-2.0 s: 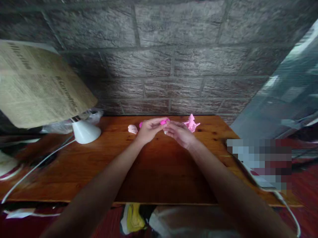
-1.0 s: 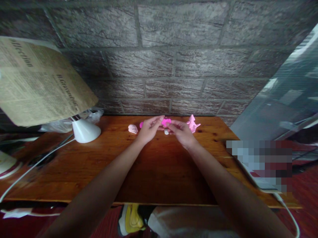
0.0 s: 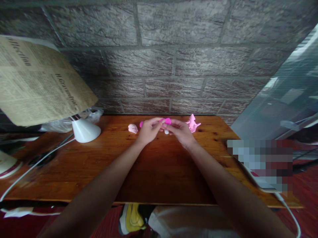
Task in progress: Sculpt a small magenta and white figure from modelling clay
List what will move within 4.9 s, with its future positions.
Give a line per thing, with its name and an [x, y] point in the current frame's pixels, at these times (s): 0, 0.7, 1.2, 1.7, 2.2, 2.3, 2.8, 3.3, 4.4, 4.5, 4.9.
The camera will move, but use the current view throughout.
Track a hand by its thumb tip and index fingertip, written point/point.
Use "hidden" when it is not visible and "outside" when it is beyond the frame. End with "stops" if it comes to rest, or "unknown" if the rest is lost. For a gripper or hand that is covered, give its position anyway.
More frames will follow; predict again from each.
left hand: [166, 122]/[167, 121] [166, 120]/[165, 118] [167, 123]/[166, 120] [167, 125]/[170, 125] [165, 128]/[166, 128] [166, 128]/[165, 128] [166, 126]/[168, 124] [166, 125]/[167, 119] [165, 125]/[168, 126] [165, 125]/[168, 125] [164, 122]/[167, 122]
right hand: [163, 123]/[163, 123] [165, 122]/[166, 119] [167, 121]/[165, 123] [168, 120]/[167, 121] [169, 127]/[163, 126] [169, 129]/[162, 127] [167, 127]/[167, 120] [166, 126]/[164, 124] [167, 124]/[164, 121] [166, 124]/[165, 121] [163, 125]/[162, 123]

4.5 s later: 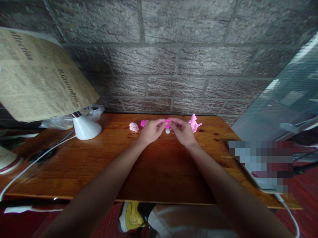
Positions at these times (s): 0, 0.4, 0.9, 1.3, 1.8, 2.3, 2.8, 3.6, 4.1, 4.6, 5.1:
left hand: [167, 124]/[170, 124] [166, 121]/[168, 121] [167, 120]/[168, 125] [166, 121]/[167, 125] [169, 120]/[166, 118] [168, 121]/[167, 118] [170, 121]/[170, 124] [168, 122]/[170, 119] [167, 127]/[169, 123] [166, 126]/[169, 120] [166, 121]/[167, 124]

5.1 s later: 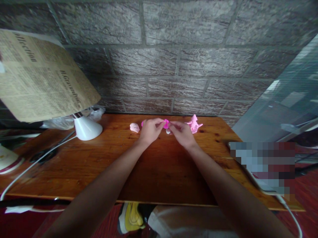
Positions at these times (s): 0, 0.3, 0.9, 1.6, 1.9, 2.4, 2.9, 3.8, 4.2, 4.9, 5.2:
flattened magenta clay piece: [166, 124] [166, 124] [167, 126] [169, 125] [170, 125] [168, 125] [166, 124] [167, 124] [169, 123] [162, 120] [162, 119]
small white clay ball: [168, 132] [168, 132] [168, 132] [168, 132] [168, 132] [168, 132] [168, 132] [168, 132] [168, 132] [167, 132] [168, 123]
left hand: [167, 122]/[169, 124] [168, 124]/[169, 120] [166, 123]/[169, 123] [170, 125]/[171, 122] [170, 124]/[170, 119] [167, 123]/[168, 119] [168, 124]/[170, 123] [165, 125]/[170, 124] [172, 124]/[172, 120] [163, 116]/[162, 116] [159, 116]/[161, 116]
right hand: [167, 124]/[165, 124] [169, 125]/[165, 124] [168, 126]/[166, 125] [169, 126]/[166, 128] [169, 124]/[167, 125] [168, 125]/[165, 124] [167, 126]/[164, 123] [168, 125]/[168, 119] [170, 123]/[168, 122] [167, 133]/[165, 132] [168, 123]/[167, 121]

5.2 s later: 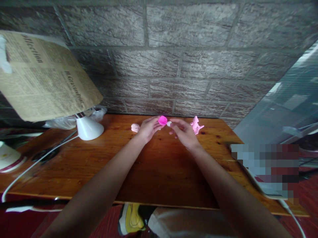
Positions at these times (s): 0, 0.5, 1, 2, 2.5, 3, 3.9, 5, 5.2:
flattened magenta clay piece: [162, 120] [166, 122] [165, 122] [166, 122] [167, 123] [169, 120] stops
left hand: [160, 117]/[162, 117] [167, 120]/[167, 118] [166, 119]/[166, 118] [166, 120]/[167, 117] [166, 119]/[166, 117] [166, 119]/[168, 114] stops
right hand: [169, 124]/[168, 122] [169, 123]/[169, 120] [167, 125]/[166, 123] [170, 122]/[167, 121] [168, 124]/[167, 122] [169, 123]/[172, 115] [168, 124]/[169, 117] [172, 120]/[172, 117] [172, 120]/[172, 117]

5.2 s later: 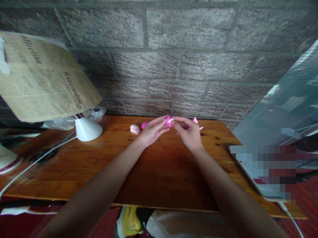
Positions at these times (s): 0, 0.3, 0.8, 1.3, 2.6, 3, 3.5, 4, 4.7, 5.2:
right hand: [172, 122]/[171, 119] [173, 120]/[173, 118] [171, 122]/[171, 120] [169, 123]/[169, 117] [167, 127]/[167, 120] [167, 126]/[168, 119] [169, 124]/[171, 118] [169, 124]/[170, 118] stops

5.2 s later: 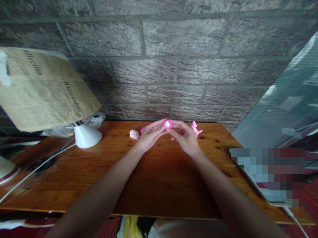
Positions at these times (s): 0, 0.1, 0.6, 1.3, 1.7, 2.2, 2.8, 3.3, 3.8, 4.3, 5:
left hand: [166, 127]/[167, 119] [166, 127]/[167, 119] [168, 127]/[168, 121] [166, 127]/[166, 120] [168, 128]/[168, 121] [168, 130]/[167, 121] [171, 132]/[168, 124] [165, 125]/[169, 122] stops

